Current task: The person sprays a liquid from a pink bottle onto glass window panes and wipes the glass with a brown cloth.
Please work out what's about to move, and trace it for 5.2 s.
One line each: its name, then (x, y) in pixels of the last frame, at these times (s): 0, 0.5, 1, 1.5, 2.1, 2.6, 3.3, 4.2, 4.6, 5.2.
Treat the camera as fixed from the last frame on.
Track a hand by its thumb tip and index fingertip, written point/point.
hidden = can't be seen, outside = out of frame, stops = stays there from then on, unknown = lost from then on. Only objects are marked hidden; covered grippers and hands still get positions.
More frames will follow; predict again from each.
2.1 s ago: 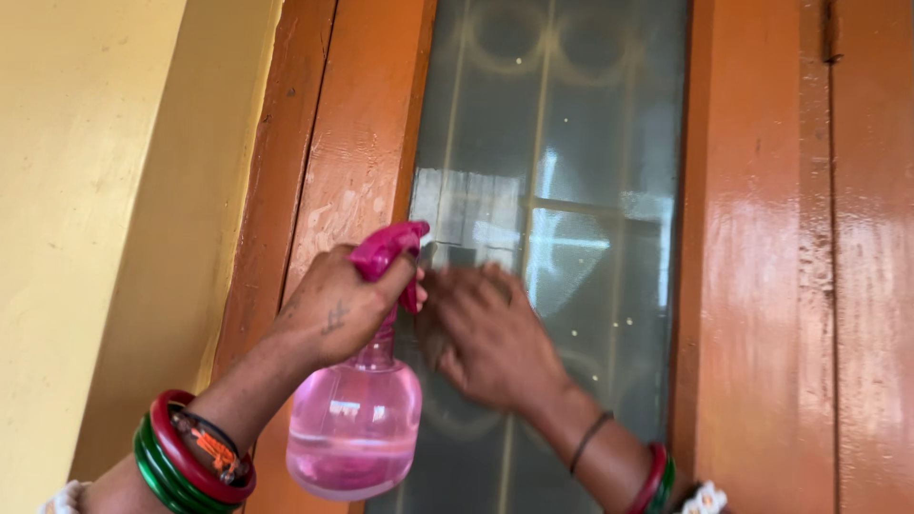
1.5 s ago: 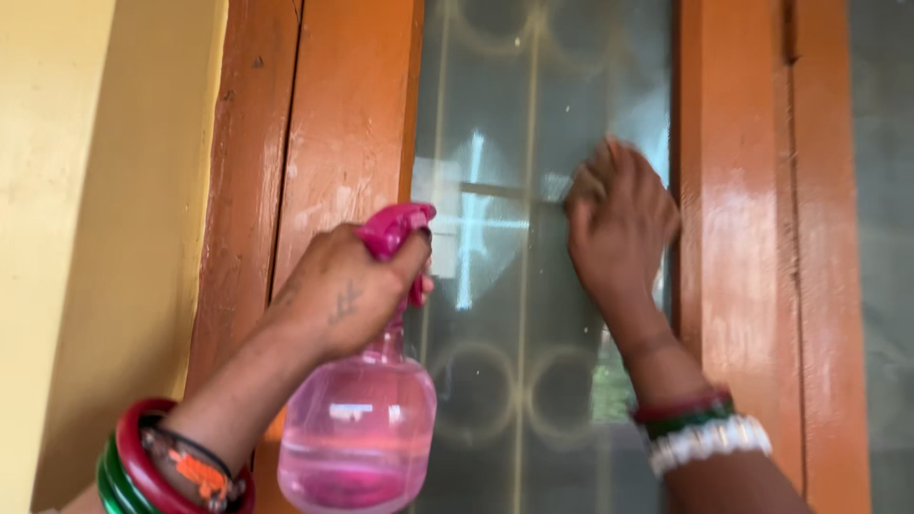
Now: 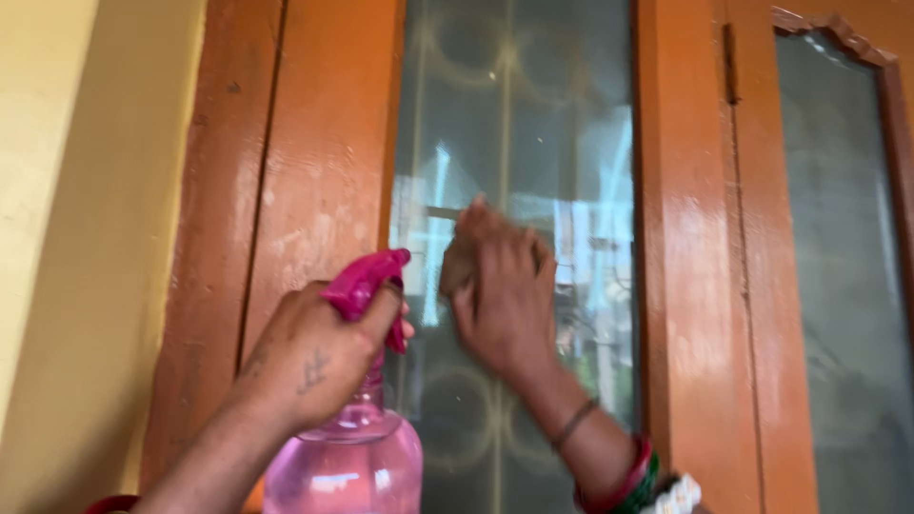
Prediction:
pink spray bottle: (350, 435) (348, 490) (345, 499) (340, 502) (359, 479) (348, 432) (336, 452) (378, 300) (377, 248) (359, 252)
brown cloth: (468, 257) (479, 227) outside (488, 299) (515, 131) (428, 386) (407, 380) (421, 86) (590, 79) (447, 93)
left hand: (399, 286)/(401, 330) (418, 328)/(413, 374) (416, 340)/(409, 390) (407, 340)/(413, 385) (411, 339)/(423, 370) (390, 274)/(401, 325) (382, 297)/(387, 350) (434, 148)/(415, 212) (448, 104)/(433, 151) (425, 104)/(425, 147)
right hand: (467, 285)/(473, 222) (482, 251)/(486, 183) outside/(412, 497) (498, 326)/(500, 266) (510, 151)/(524, 87) (439, 443)/(411, 385) (421, 415)/(405, 345) (420, 113)/(433, 35) (583, 95)/(603, 46) (458, 109)/(458, 45)

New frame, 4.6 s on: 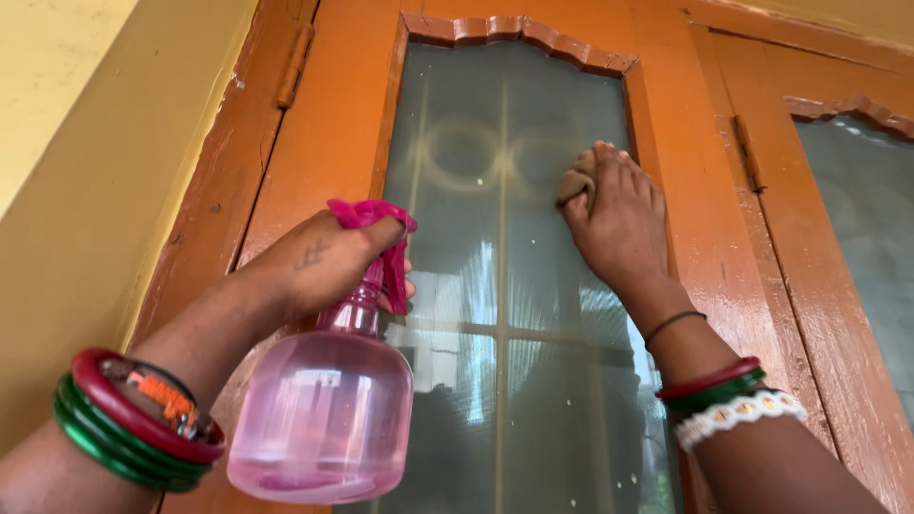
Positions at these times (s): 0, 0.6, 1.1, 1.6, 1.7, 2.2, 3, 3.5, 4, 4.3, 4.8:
pink spray bottle: (336, 368) (318, 372) (341, 384) (341, 395) (339, 400) (341, 410) (342, 414) (337, 425) (316, 402) (328, 424) (313, 466)
brown cloth: (584, 180) (433, 203) (456, 202) (582, 241) (512, 265) (477, 238) (571, 235) (469, 457) (428, 285) outside (536, 274)
left hand: (413, 215)/(407, 261) (391, 217)/(401, 257) (406, 234)/(413, 275) (402, 239)/(398, 291) (394, 244)/(394, 290) (395, 263)/(395, 305) (397, 259)/(400, 303) (395, 263)/(403, 314) (362, 221)/(400, 266) (389, 263)/(408, 300) (402, 297)/(410, 340)
right hand: (578, 196)/(594, 149) (445, 217)/(441, 159) (455, 226)/(460, 168) (579, 259)/(586, 199) (520, 281)/(516, 218) (486, 260)/(466, 202) (572, 248)/(575, 191) (470, 497)/(440, 465) (401, 308)/(408, 243) outside (531, 296)/(538, 226)

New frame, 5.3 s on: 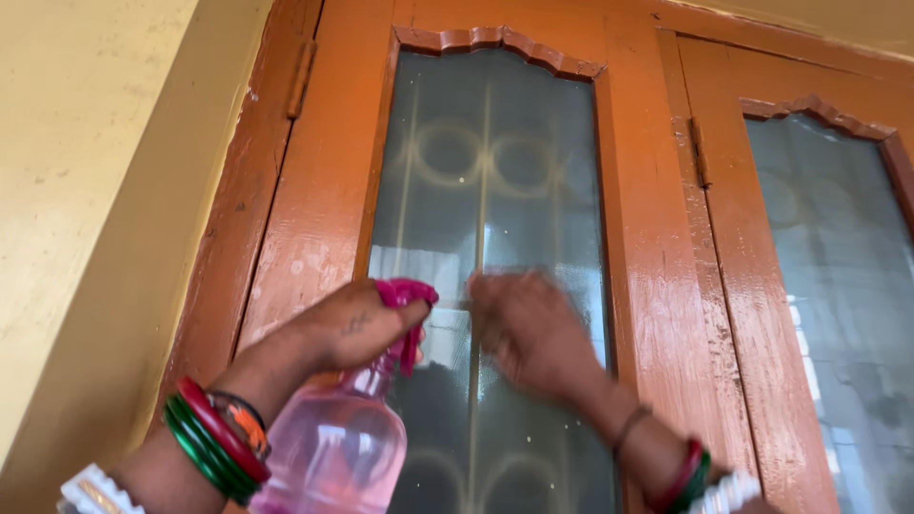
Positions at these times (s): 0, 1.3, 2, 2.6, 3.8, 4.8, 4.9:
pink spray bottle: (347, 417) outside outside outside outside outside outside
brown cloth: (493, 314) (490, 407) (511, 304) (478, 331) (445, 315) (508, 443) outside
left hand: (426, 304)/(418, 336) (443, 402)/(438, 435) (425, 388)/(421, 436) (366, 381)/(363, 425) outside outside outside
right hand: (499, 331)/(476, 287) (493, 437)/(497, 371) (507, 322)/(524, 268) (495, 346)/(468, 292) (453, 334)/(441, 280) (509, 463)/(513, 400) outside

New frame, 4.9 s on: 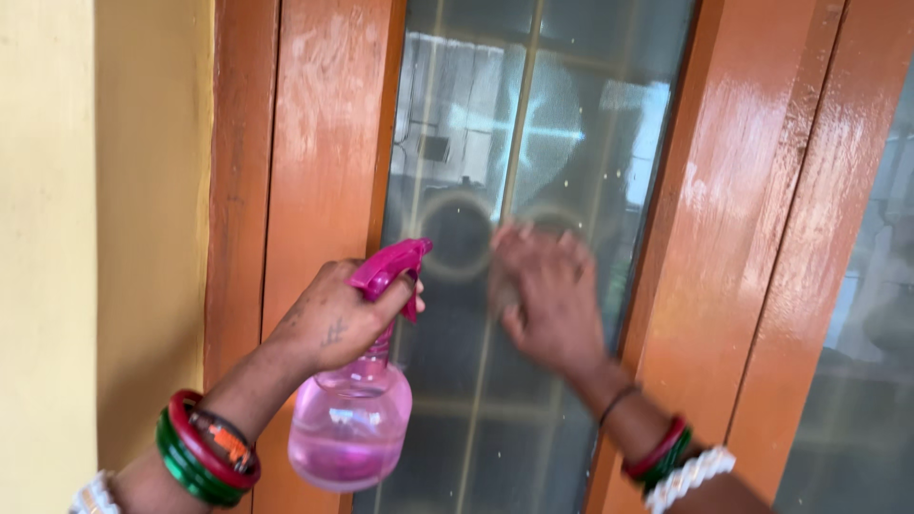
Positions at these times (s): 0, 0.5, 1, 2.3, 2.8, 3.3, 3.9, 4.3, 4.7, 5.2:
pink spray bottle: (357, 385) (358, 433) (331, 499) outside outside outside outside outside outside outside
brown cloth: (511, 278) (502, 192) (404, 451) (378, 457) (393, 506) outside (471, 372) outside (524, 387) (525, 469)
left hand: (413, 280)/(414, 304) (398, 335)/(402, 348) (364, 400)/(367, 400) outside/(334, 513) outside outside outside outside outside outside
right hand: (516, 309)/(507, 243) (497, 221)/(503, 149) (418, 460)/(384, 422) (382, 500)/(369, 431) outside/(382, 479) outside (485, 404)/(483, 356) outside (535, 415)/(532, 361) (540, 506)/(517, 442)

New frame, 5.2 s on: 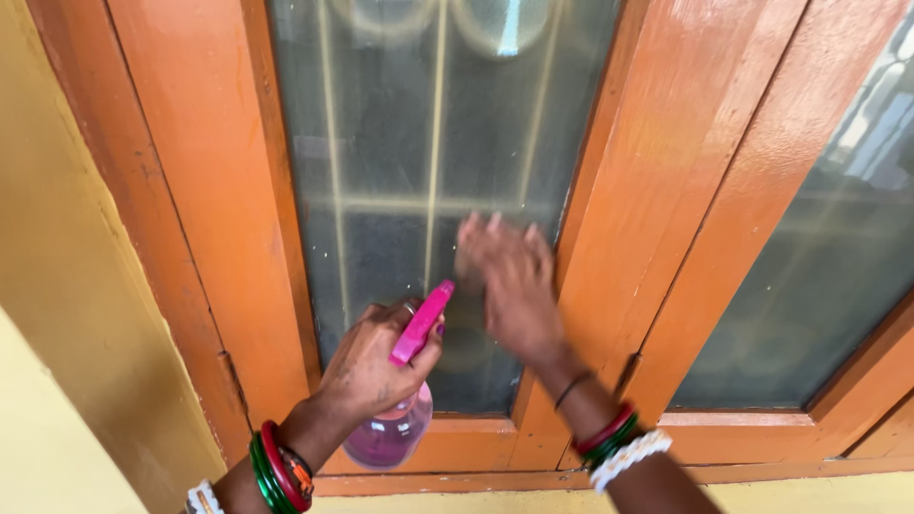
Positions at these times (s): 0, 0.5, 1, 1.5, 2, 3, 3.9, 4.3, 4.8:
pink spray bottle: (396, 395) (407, 385) (403, 389) (388, 415) (334, 443) (320, 445) (399, 412) (378, 389) (343, 393)
brown cloth: (483, 257) (463, 346) (484, 254) (469, 394) (394, 397) (368, 390) (462, 378) (481, 159) (427, 372)
left hand: (435, 334)/(432, 329) (427, 332)/(424, 323) (424, 351)/(422, 335) (413, 379)/(406, 357) (362, 407)/(354, 372) (338, 430)/(338, 392) (415, 390)/(415, 356) (399, 348)/(398, 326) (362, 358)/(362, 331)
right hand: (499, 291)/(472, 229) (458, 375)/(429, 338) (492, 274)/(475, 219) (473, 421)/(450, 392) (378, 427)/(358, 401) (348, 428)/(329, 387) (483, 407)/(432, 383) (500, 188)/(457, 124) (444, 392)/(391, 378)

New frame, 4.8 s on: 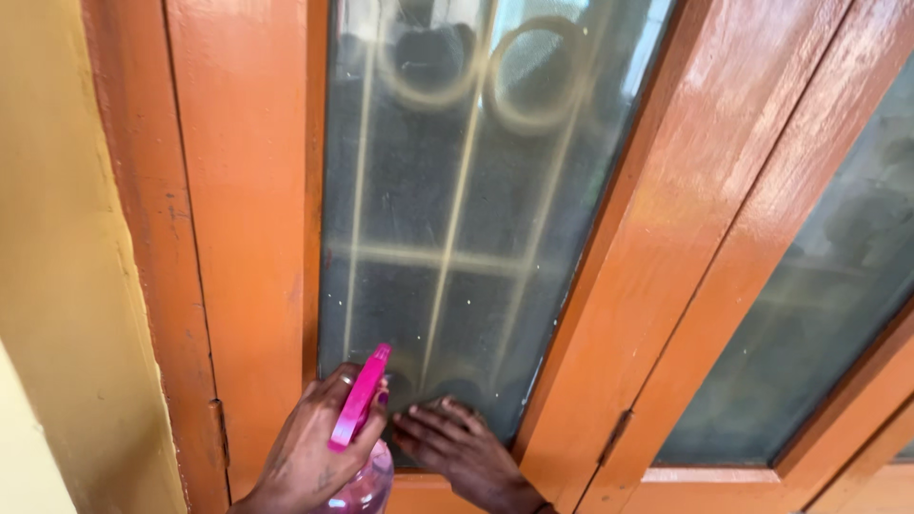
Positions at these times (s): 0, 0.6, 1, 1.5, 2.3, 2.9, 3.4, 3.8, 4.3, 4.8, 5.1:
pink spray bottle: (357, 451) (343, 457) (326, 449) (301, 473) (314, 487) (363, 470) (390, 447) (409, 444) (442, 446) (427, 449) (426, 429)
brown cloth: (431, 425) (405, 399) (427, 252) (366, 432) (373, 443) (430, 375) (514, 231) (467, 404) (531, 238) (475, 447) (495, 308)
left hand: (379, 413)/(377, 384) (358, 438)/(364, 414) (345, 425)/(344, 391) (318, 441)/(320, 415) (335, 457)/(331, 425) (380, 456)/(379, 428) (407, 433)/(408, 400) (429, 432)/(424, 402) (461, 435)/(455, 406) (434, 452)/(429, 420) (438, 429)/(435, 412)
right hand: (447, 448)/(395, 431) (421, 426)/(368, 396) (433, 288)/(413, 232) (381, 455)/(328, 434) (383, 462)/(349, 437) (447, 395)/(409, 367) (530, 260)/(514, 207) (470, 431)/(449, 397) (543, 276)/(526, 207) (444, 459)/(441, 449) (505, 330)/(480, 283)

